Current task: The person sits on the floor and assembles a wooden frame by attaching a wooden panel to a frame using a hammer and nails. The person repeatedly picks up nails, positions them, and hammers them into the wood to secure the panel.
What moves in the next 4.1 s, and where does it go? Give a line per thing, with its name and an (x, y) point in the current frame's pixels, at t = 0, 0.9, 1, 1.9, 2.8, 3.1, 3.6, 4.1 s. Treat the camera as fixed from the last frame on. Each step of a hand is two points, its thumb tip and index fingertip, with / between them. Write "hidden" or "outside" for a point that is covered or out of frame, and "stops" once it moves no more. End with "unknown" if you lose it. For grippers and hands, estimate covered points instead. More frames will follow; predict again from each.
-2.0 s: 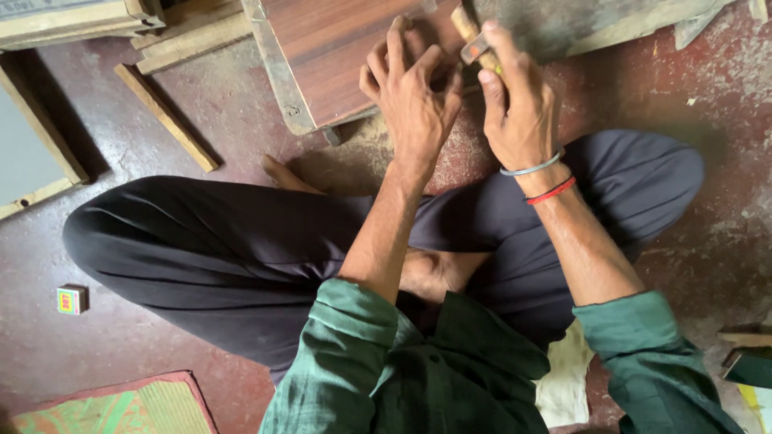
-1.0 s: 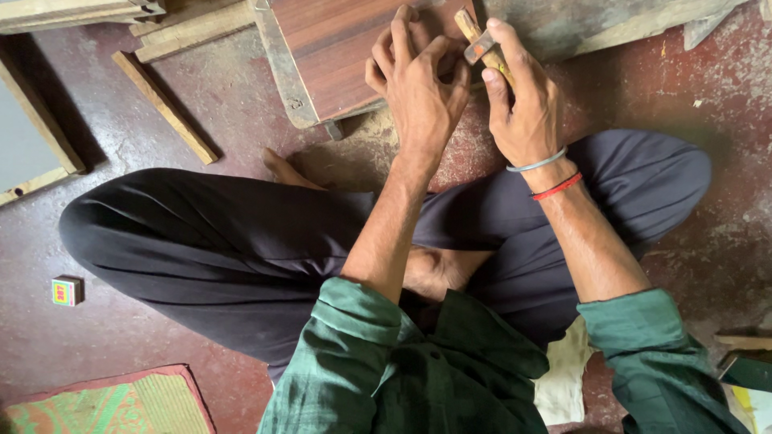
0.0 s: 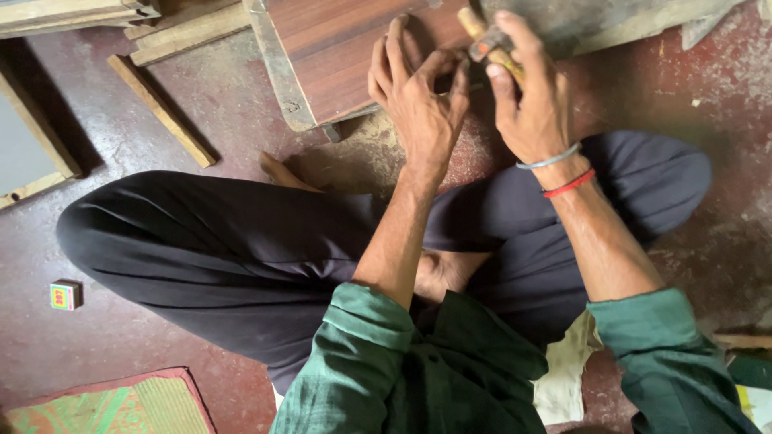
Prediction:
small wooden-handled hammer: (503, 59) (504, 61) (497, 60) (490, 68) (500, 51) (517, 56) (526, 64) (504, 65)
wood-grain panel with frame strips: (350, 40) (350, 40) (350, 40) (350, 40) (350, 40) (350, 40) (354, 50) (373, 36)
left hand: (464, 70)/(454, 63) (464, 70)/(455, 65) (464, 71)/(454, 65) (461, 74)/(453, 64) (459, 70)/(447, 61) (448, 76)/(435, 40) (431, 81)/(428, 36) (431, 76)/(429, 44)
right hand: (496, 67)/(511, 23) (493, 63)/(513, 21) (492, 66)/(508, 23) (492, 72)/(504, 32) (493, 55)/(510, 17) (511, 64)/(552, 14) (509, 77)/(537, 38) (507, 72)/(535, 33)

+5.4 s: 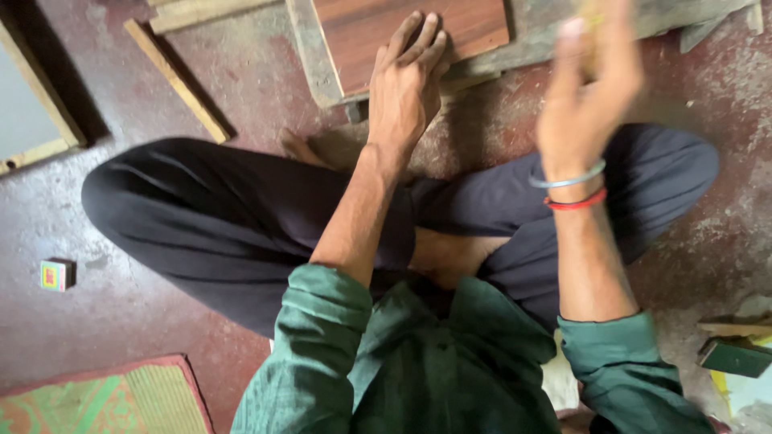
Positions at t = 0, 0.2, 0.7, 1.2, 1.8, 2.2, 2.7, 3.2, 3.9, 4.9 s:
small wooden-handled hammer: (590, 36) (508, 53) (549, 32) (522, 30) (570, 17) (582, 17) (542, 20) (498, 41) (570, 20) (583, 28)
wood-grain panel with frame strips: (386, 18) (386, 10) (385, 9) (389, 15) (386, 12) (382, 11) (381, 12) (379, 12) outside outside
left hand: (436, 60)/(437, 34) (440, 54)/(441, 27) (438, 56)/(438, 27) (443, 54)/(440, 24) (442, 50)/(439, 23) (438, 49)/(435, 22) (436, 49)/(434, 21) (436, 48)/(436, 21) (449, 71)/(435, 22) (300, 10)/outside
right hand: (558, 41)/(583, 3) (517, 50)/(545, 9) (534, 40)/outside (518, 41)/(542, 2) (538, 35)/outside (537, 29)/outside (525, 30)/outside (500, 47)/(513, 8) (559, 36)/outside unknown

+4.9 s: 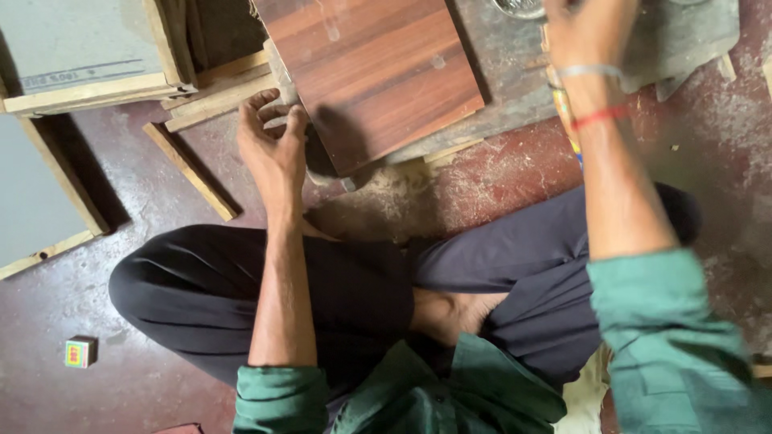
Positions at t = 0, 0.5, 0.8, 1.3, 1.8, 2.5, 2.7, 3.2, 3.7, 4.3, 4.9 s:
small wooden-handled hammer: (563, 106) (563, 106) (563, 106) (563, 106) (563, 106) (563, 106) (563, 106) (563, 106) (563, 106) (539, 70) (429, 133)
small metal nail: hidden hidden hidden (410, 115) (398, 127) (404, 123) (401, 123) (398, 126) (399, 125) hidden hidden
left hand: (297, 110)/(275, 97) (305, 118)/(276, 95) (311, 120)/(299, 97) (380, 139)/(371, 123) (392, 136)/(389, 125) (393, 136)/(386, 124) (396, 137)/(387, 125) (396, 139)/(388, 128) (400, 137)/(388, 127) (400, 139)/(393, 131) (405, 139)/(394, 131)

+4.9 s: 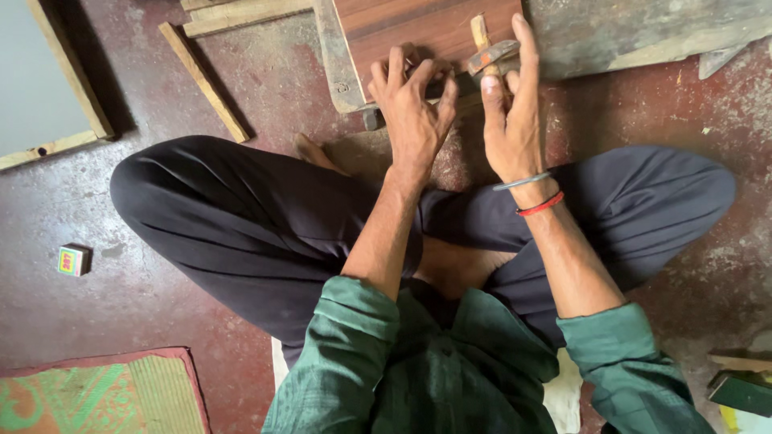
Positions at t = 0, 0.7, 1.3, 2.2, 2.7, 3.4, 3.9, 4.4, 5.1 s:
small wooden-handled hammer: (491, 71) (472, 74) (492, 64) (484, 64) (499, 60) (491, 58) (533, 53) (465, 69) (458, 65)
wood-grain panel with frame strips: (422, 24) (422, 24) (422, 24) (422, 24) (422, 24) (422, 24) (427, 33) (389, 50) (377, 58)
left hand: (455, 81)/(444, 71) (454, 81)/(444, 66) (452, 78)/(445, 67) (453, 78)/(447, 67) (454, 78)/(446, 67) (454, 76)/(448, 67) (447, 71)/(439, 54) (387, 105)/(408, 72) (385, 112)/(406, 71)
right hand: (490, 77)/(525, 25) (472, 72)/(494, 22) (487, 71)/(512, 20) (484, 62)/(502, 12) (490, 66)/(519, 16) (486, 65)/(509, 18) (511, 66)/(523, 35) (468, 79)/(473, 39) (465, 64)/(472, 32)

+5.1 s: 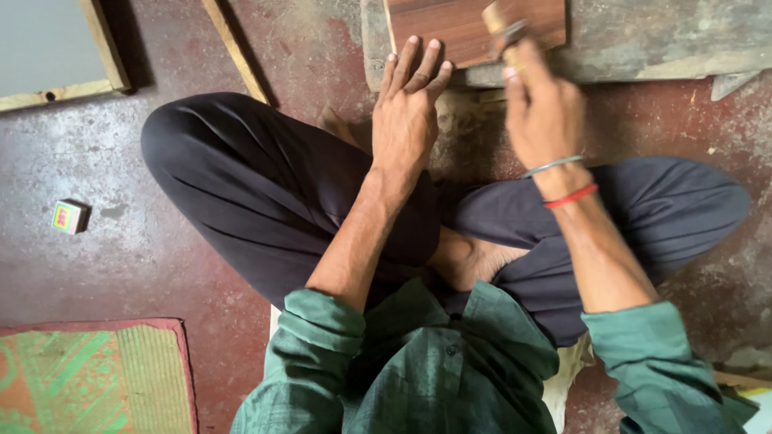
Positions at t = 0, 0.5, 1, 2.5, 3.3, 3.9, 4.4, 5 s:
small wooden-handled hammer: (511, 54) (528, 47) (558, 26) (554, 48) (502, 64) (512, 67) (545, 50) (542, 57)
left hand: (417, 97)/(445, 59) (417, 94)/(443, 61) (426, 98)/(445, 59) (426, 97)/(448, 61) (425, 99)/(451, 59) (437, 103)/(450, 62) (426, 101)/(450, 63) (425, 99)/(450, 61)
right hand: (515, 55)/(525, 27) (522, 59)/(522, 39) (554, 47)/(554, 41) (523, 62)/(534, 28) (512, 77)/(521, 44) (517, 78)/(523, 54) (526, 72)/(531, 42) (520, 75)/(530, 43)

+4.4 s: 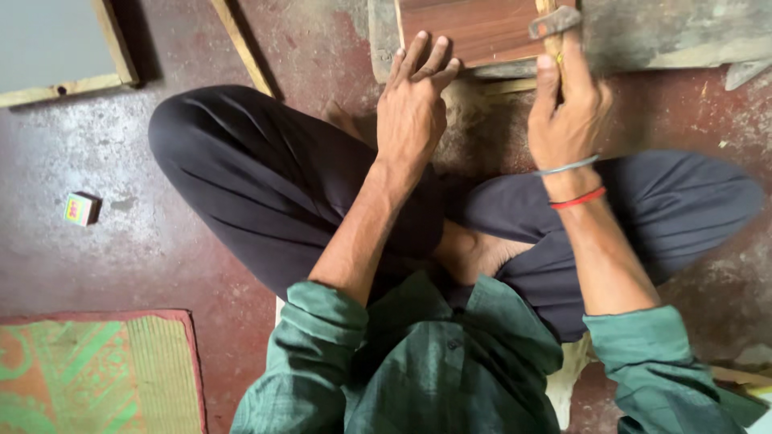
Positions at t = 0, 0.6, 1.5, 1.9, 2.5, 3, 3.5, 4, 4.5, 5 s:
small wooden-handled hammer: (554, 47) (551, 54) (632, 62) (648, 69) (599, 87) stops
wood-grain panel with frame strips: (480, 18) (487, 12) outside outside (480, 6) (506, 47) outside outside outside outside
short wooden strip: (241, 43) (241, 43) (241, 43) (241, 43) (241, 43) (241, 43) (241, 43) (241, 43) (191, 22) (572, 79)
left hand: (433, 100)/(456, 61) (431, 98)/(457, 60) (427, 86)/(408, 45) (421, 86)/(384, 75) (401, 115)/(386, 97) (371, 158)/(360, 129) outside outside outside outside
right hand: (533, 69)/(538, 39) (527, 73)/(537, 40) (634, 74)/(665, 41) (665, 81)/(698, 61) (551, 101)/(564, 73) (495, 187)/(503, 148) (513, 132)/(519, 105) (310, 93)/(295, 75) (211, 88)/(206, 78) (513, 142)/(526, 105)

